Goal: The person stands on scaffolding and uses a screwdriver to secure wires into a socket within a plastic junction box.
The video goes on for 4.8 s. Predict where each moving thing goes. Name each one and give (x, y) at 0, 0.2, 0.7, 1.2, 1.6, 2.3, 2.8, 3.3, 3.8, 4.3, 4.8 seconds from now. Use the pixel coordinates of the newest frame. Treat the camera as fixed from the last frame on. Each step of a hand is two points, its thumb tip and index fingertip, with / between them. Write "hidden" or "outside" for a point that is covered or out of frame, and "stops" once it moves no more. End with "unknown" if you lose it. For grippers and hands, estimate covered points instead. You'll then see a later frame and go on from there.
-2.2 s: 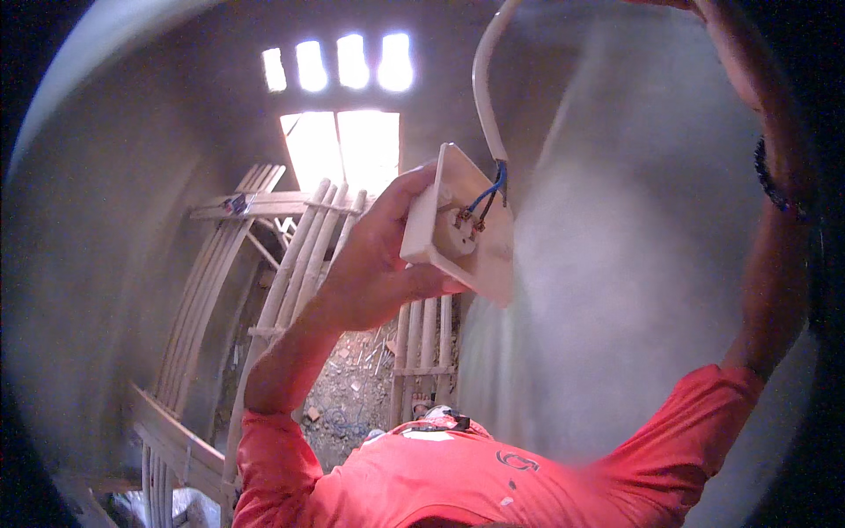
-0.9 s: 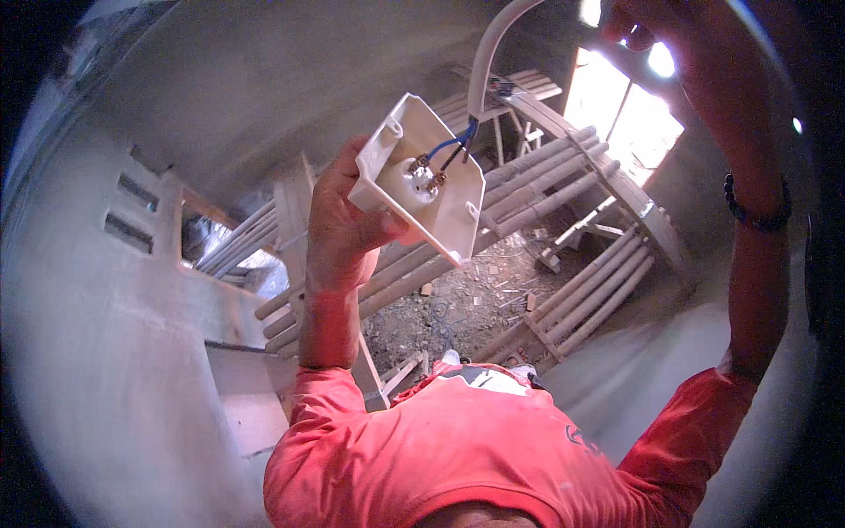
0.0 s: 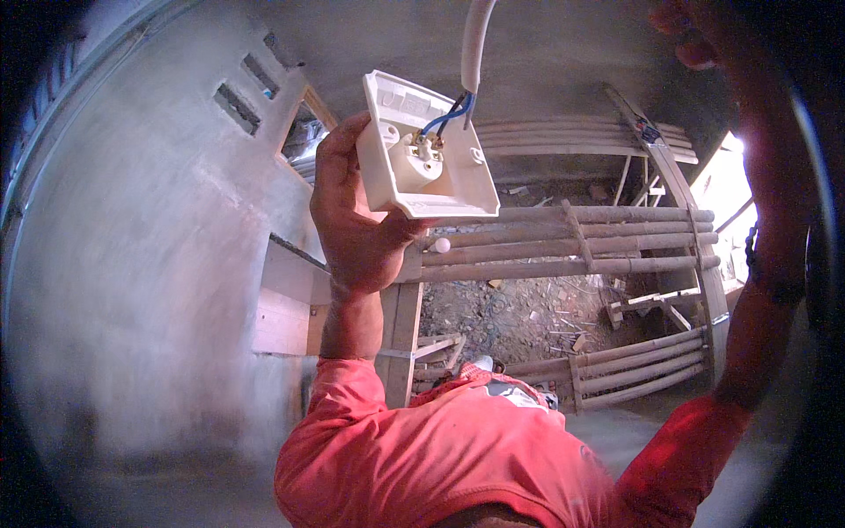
white plastic junction box with wired socket: (425, 150) (395, 142) (389, 155) (435, 167) (451, 143) (460, 157) (479, 161) (501, 157) hidden hidden hidden
left hand: (456, 213)/(371, 111) (434, 209)/(336, 108) (391, 189)/(326, 113) (444, 224)/(375, 117) (467, 223)/(372, 92) (469, 229)/(389, 105) (488, 236)/(426, 106) (512, 219)/(441, 100) unknown
right hand: outside (701, 79)/(693, 56) (623, 262)/(620, 246) (592, 336)/(592, 327) (575, 355)/(577, 347) (570, 373)/(572, 367) (569, 385)/(570, 380) (567, 397)/(569, 392) (564, 406)/(564, 401) (559, 417)/(560, 412) (558, 421)/(558, 416)

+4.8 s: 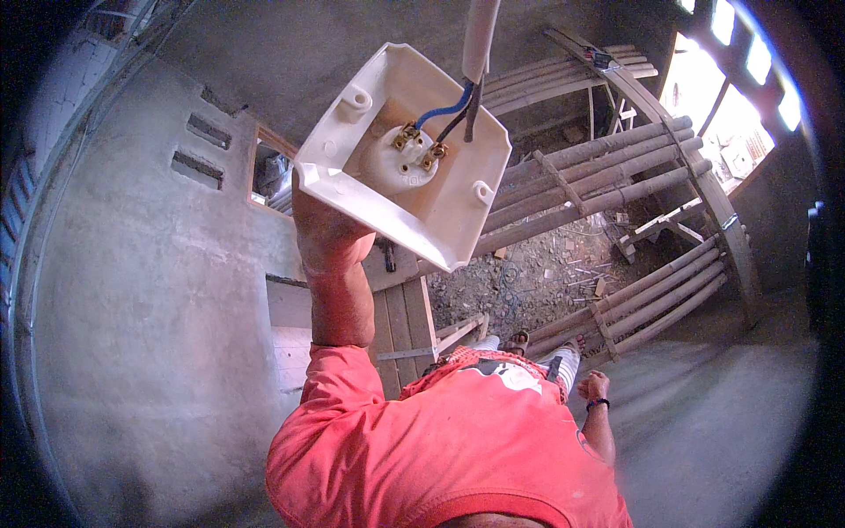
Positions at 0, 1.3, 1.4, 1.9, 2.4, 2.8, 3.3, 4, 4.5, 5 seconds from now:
white plastic junction box with wired socket: hidden (407, 130) (407, 132) (411, 136) (412, 142) (362, 139) (348, 140) (355, 146) (361, 153) (366, 152)

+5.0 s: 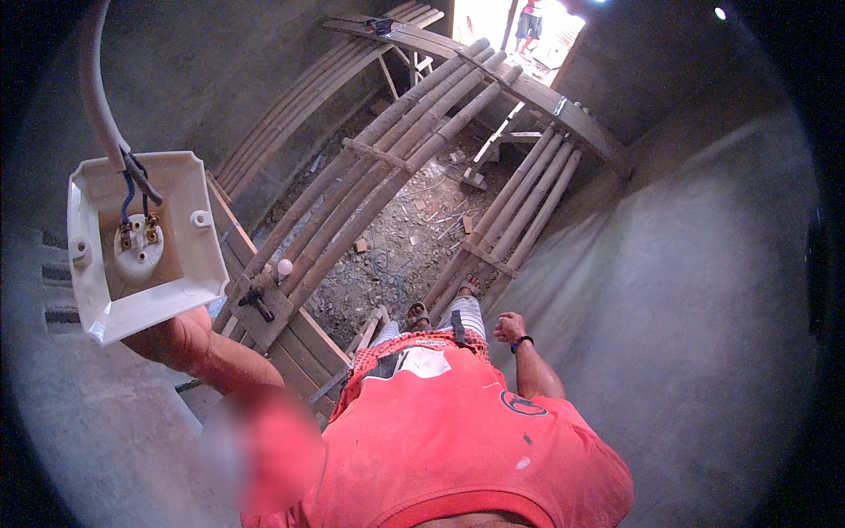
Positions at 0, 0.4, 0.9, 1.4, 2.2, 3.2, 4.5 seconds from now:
white plastic junction box with wired socket: (144, 244) (149, 236) (142, 240) (139, 247) (144, 249) (149, 254) (165, 239)
left hand: (134, 293)/(89, 274) (136, 289)/(91, 268) (131, 296)/(89, 278) (128, 300)/(88, 289) (134, 303)/(95, 292) (135, 306)/(97, 299) (142, 291)/(107, 274)

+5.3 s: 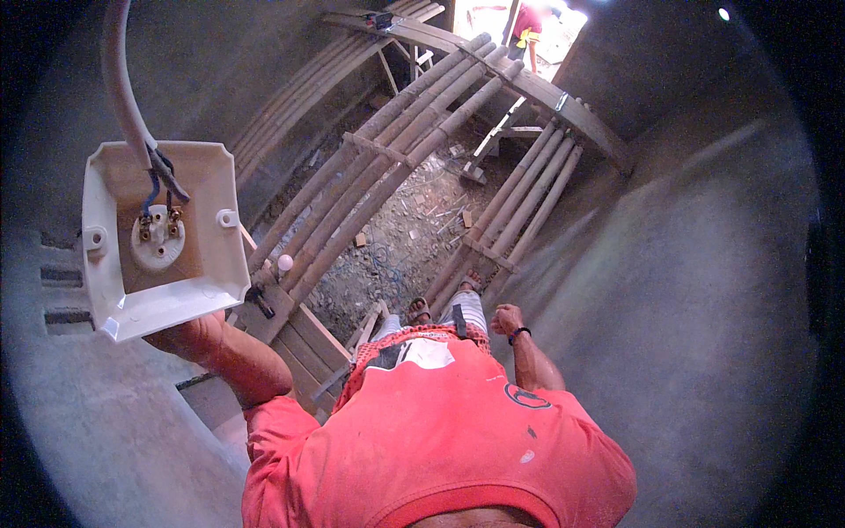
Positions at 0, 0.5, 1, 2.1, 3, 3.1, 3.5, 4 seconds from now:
white plastic junction box with wired socket: (164, 238) (169, 239) hidden (184, 239) stops

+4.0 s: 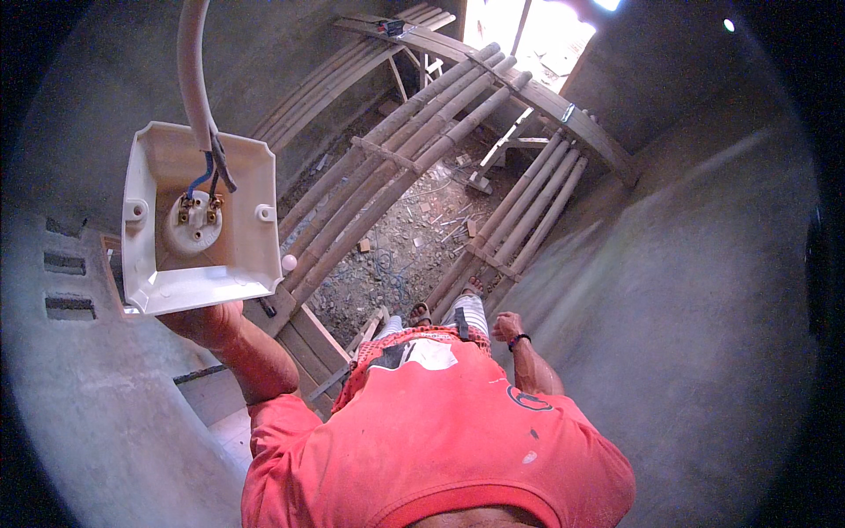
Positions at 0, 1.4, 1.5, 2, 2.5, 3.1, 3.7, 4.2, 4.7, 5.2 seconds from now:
white plastic junction box with wired socket: (199, 219) (206, 219) (211, 216) (207, 205) (179, 209) (145, 254) (151, 264) (134, 263) (134, 258) (125, 266)
left hand: (168, 270)/(133, 262) (203, 266)/(145, 259) (206, 264)/(148, 256) (200, 282)/(146, 207) (213, 276)/(128, 226) (202, 308)/(103, 278) (166, 332)/(105, 273) (170, 330)/(91, 279) (168, 314)/(91, 273) (178, 304)/(86, 280)

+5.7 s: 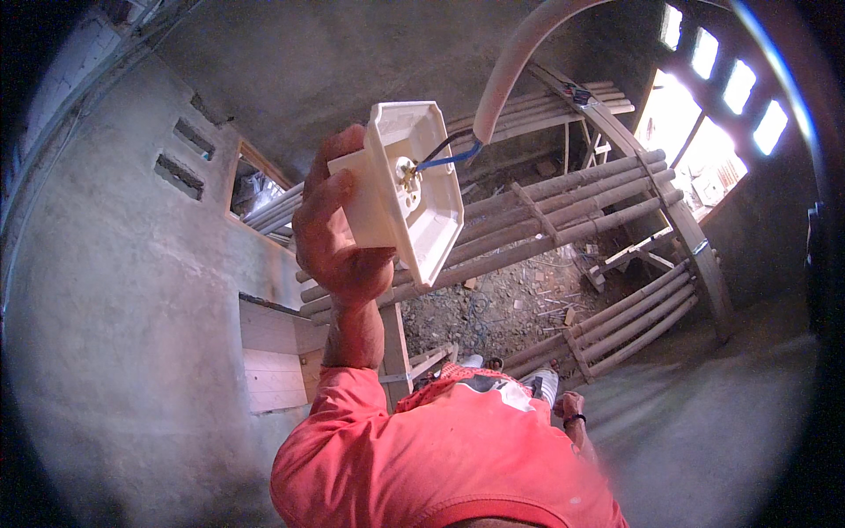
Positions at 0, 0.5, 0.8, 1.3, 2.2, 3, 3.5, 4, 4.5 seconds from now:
white plastic junction box with wired socket: (400, 189) (389, 193) (371, 192) (357, 178) (376, 246) (501, 27) outside outside (553, 31)
left hand: (418, 235)/(345, 174) (397, 235)/(335, 177) (351, 196)/(281, 182) (357, 197)/(280, 171) (406, 221)/(341, 160) (490, 55)/(454, 5) outside outside (533, 0)/outside
right hand: (566, 396)/(564, 391) (563, 395)/(561, 390) (560, 393)/(560, 392) (561, 399)/(560, 394) (566, 410)/(567, 406) (554, 440)/(555, 439) (620, 442)/(624, 438) unknown

